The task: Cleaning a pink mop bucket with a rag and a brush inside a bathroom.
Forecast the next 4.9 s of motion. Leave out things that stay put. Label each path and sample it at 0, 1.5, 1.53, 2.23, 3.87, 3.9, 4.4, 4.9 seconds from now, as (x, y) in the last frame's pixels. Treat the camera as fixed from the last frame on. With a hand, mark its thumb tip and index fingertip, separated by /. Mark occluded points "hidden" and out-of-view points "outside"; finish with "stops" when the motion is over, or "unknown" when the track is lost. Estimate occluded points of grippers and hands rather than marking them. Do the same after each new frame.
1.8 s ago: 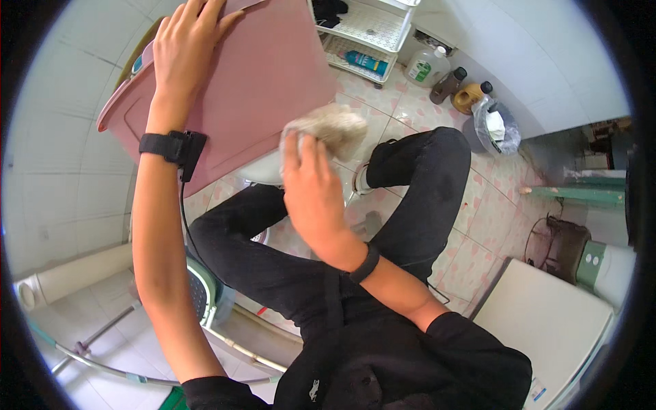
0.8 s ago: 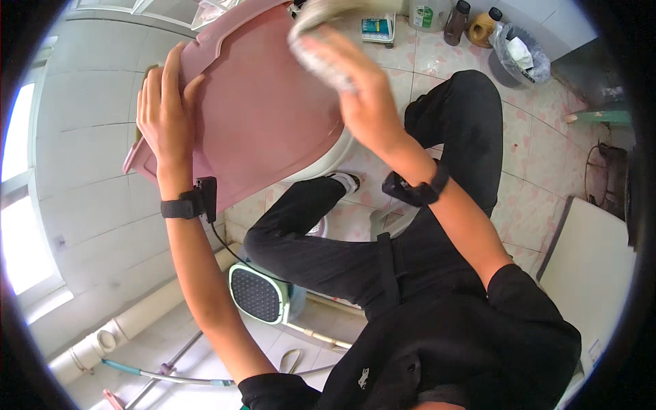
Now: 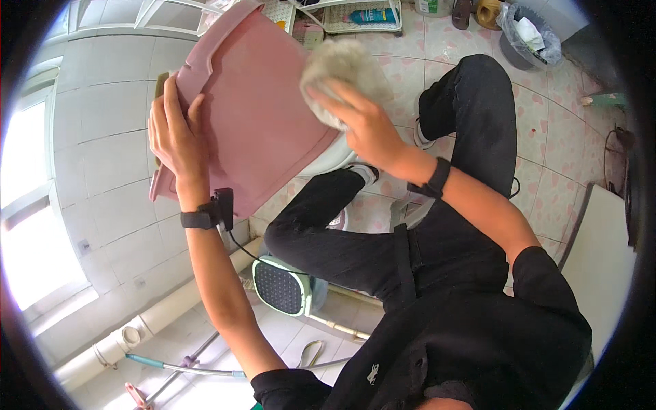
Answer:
pink mop bucket: (251, 113) (241, 120) (240, 120) (232, 125) (250, 130) (250, 129) (247, 116) (247, 135)
beige cleaning rag: (343, 78) (271, 35) (284, 32) (258, 63) (310, 58) (306, 55) (375, 125) (374, 120)
left hand: (202, 92)/(176, 76) (189, 86)/(170, 69) (186, 89)/(169, 71) (195, 87)/(167, 79) (253, 142)/(212, 139) (262, 142)/(223, 139) (258, 171)/(238, 170) (353, 203)/(334, 194)
right hand: (354, 115)/(307, 90) (265, 86)/(232, 70) (270, 73)/(236, 56) (273, 121)/(247, 107) (324, 97)/(298, 56) (322, 95)/(296, 54) (380, 113)/(368, 104) (387, 106)/(370, 106)

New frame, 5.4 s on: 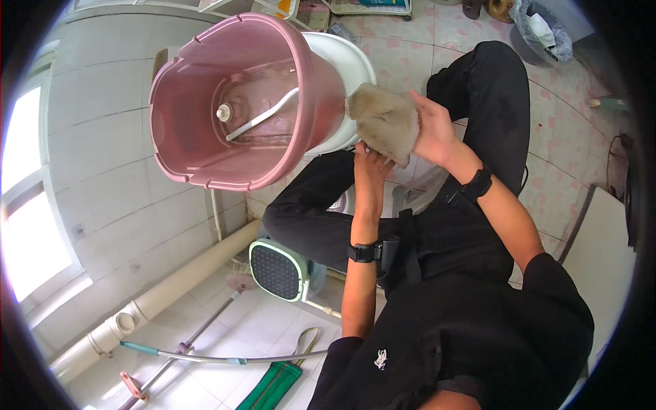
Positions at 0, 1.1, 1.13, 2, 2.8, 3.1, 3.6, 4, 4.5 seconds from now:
beige cleaning rag: (384, 122) (411, 121) (412, 121) (411, 120) (396, 159) (371, 150) (380, 148) (390, 140) (408, 132)
left hand: (359, 142)/(369, 129) (377, 155)/(381, 150) (377, 155)/(379, 151) (414, 165)/(407, 152) (393, 161)/(380, 142) (377, 146)/(372, 137) (379, 157)/(373, 138) (392, 146)/(384, 132) (391, 146)/(368, 141)
right hand: (407, 95)/(383, 97) (414, 106)/(409, 102) (416, 105)/(412, 102) (436, 120)/(435, 106) (417, 112)/(406, 114) (421, 161)/(422, 145) (398, 184)/(404, 140) (403, 160)/(407, 136) (420, 139)/(415, 125)

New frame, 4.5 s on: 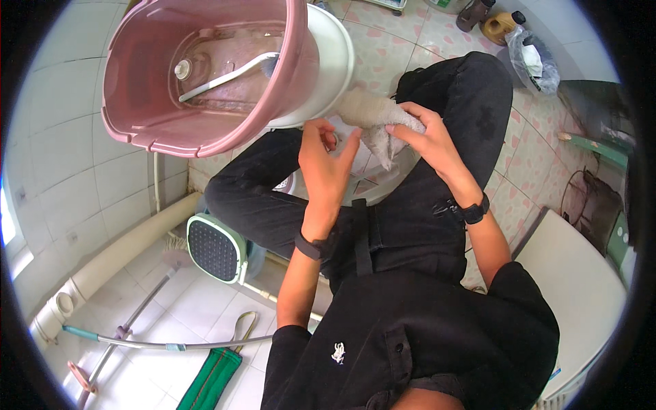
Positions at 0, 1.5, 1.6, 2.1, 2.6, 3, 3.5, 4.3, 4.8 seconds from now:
pink mop bucket: (210, 72) (210, 72) (210, 72) (210, 72) (193, 66) (192, 68) (191, 76) (195, 82) (185, 94)
beige cleaning rag: (376, 121) (367, 111) (364, 109) (370, 89) (299, 53) (285, 28) (298, 24) (317, 71) (309, 69)
left hand: (355, 132)/(331, 122) (360, 139)/(360, 115) (361, 137)/(363, 113) (351, 149)/(337, 102) (234, 110)/(231, 60) (227, 112)/(227, 60) (229, 137)/(228, 98) (215, 149)/(215, 127) (201, 167)/(197, 154)
right hand: (388, 130)/(385, 116) (373, 125)/(366, 109) (373, 123)/(362, 115) (376, 89)/(369, 71) (295, 91)/(310, 48) (287, 77)/(317, 16) (294, 70)/(313, 16) (318, 94)/(306, 61) (310, 92)/(301, 63)

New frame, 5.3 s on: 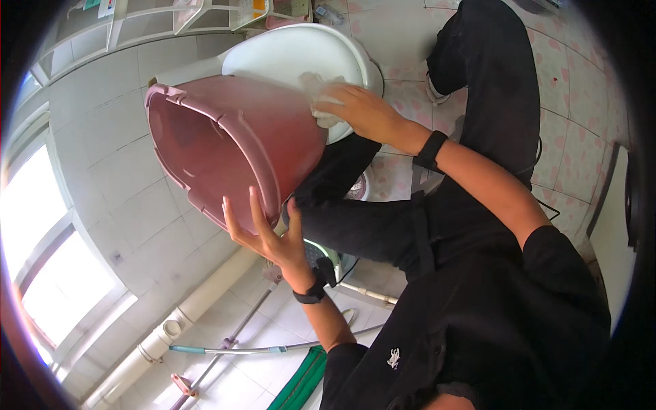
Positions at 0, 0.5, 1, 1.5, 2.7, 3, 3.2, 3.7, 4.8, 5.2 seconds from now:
pink mop bucket: (236, 146) (231, 150) (230, 154) (230, 155) (230, 131) (229, 132) (226, 129) (224, 129) (226, 126) (232, 112)
beige cleaning rag: (324, 99) (306, 113) (252, 119) (239, 117) (293, 118) (297, 116) (281, 131) (262, 116) (300, 99) (295, 111)
left hand: (289, 198)/(253, 186) (277, 179)/(250, 166) (280, 188)/(253, 167) (278, 187)/(253, 166) (274, 203)/(258, 189) (265, 210)/(252, 200) (268, 206)/(253, 194) (265, 207)/(249, 195) (258, 171)/(226, 154) (274, 177)/(246, 153)
right hand: (347, 113)/(312, 105) (334, 128)/(299, 118) (291, 138)/(252, 128) (275, 124)/(251, 106) (327, 137)/(298, 123) (323, 131)/(299, 107) (310, 150)/(285, 137) (298, 135)/(273, 121) (321, 109)/(294, 98) (326, 129)/(290, 116)

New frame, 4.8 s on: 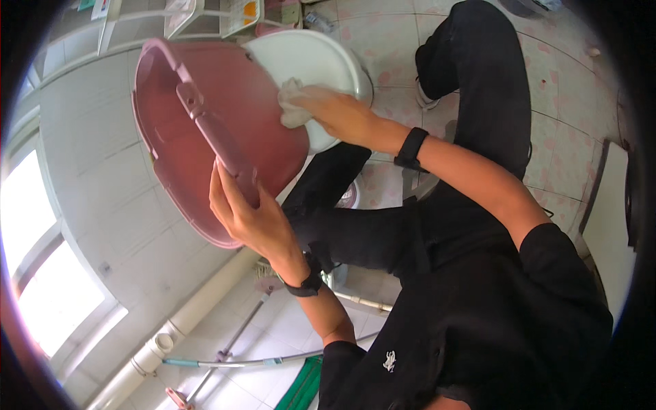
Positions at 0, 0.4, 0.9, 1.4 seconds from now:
pink mop bucket: (218, 131) (223, 115) stops
beige cleaning rag: (295, 104) (291, 116) (291, 118) (285, 111)
left hand: (252, 178)/(220, 159) (269, 184)/(241, 158) (268, 199)/(246, 171) (269, 198)/(246, 174)
right hand: (316, 114)/(289, 103) (322, 135)/(286, 121) (324, 132)/(287, 128) (314, 131)/(279, 120)

